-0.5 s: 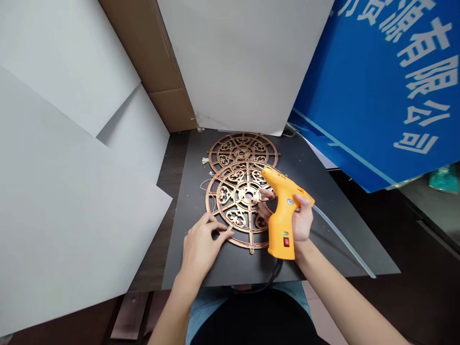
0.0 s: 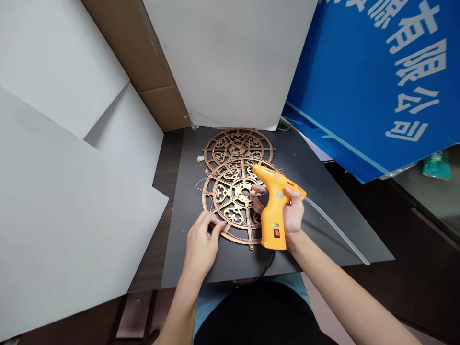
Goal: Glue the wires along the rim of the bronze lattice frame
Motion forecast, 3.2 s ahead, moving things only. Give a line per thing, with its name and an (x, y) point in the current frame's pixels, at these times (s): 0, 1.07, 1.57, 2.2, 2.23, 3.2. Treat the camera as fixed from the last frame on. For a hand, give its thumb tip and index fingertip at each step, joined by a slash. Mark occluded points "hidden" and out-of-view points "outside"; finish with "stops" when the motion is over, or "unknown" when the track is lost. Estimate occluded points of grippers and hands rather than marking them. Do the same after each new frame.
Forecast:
left hand: (224, 221)/(222, 230) (140, 230)/(143, 222) (176, 223)/(184, 221) (232, 224)/(228, 228) (231, 223)/(228, 228) (190, 235)/(193, 228)

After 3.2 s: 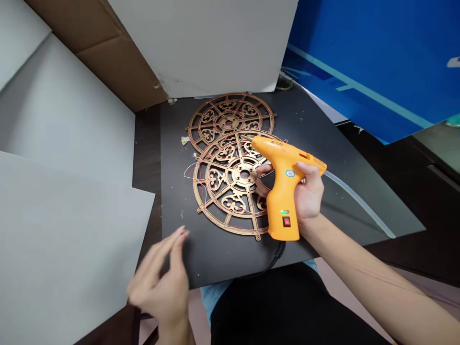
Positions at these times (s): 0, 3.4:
orange hot glue gun: (285, 178) (297, 270)
left hand: (183, 240)/(185, 232) (248, 256)/(249, 240)
right hand: (297, 162)/(275, 153) (287, 287)/(270, 250)

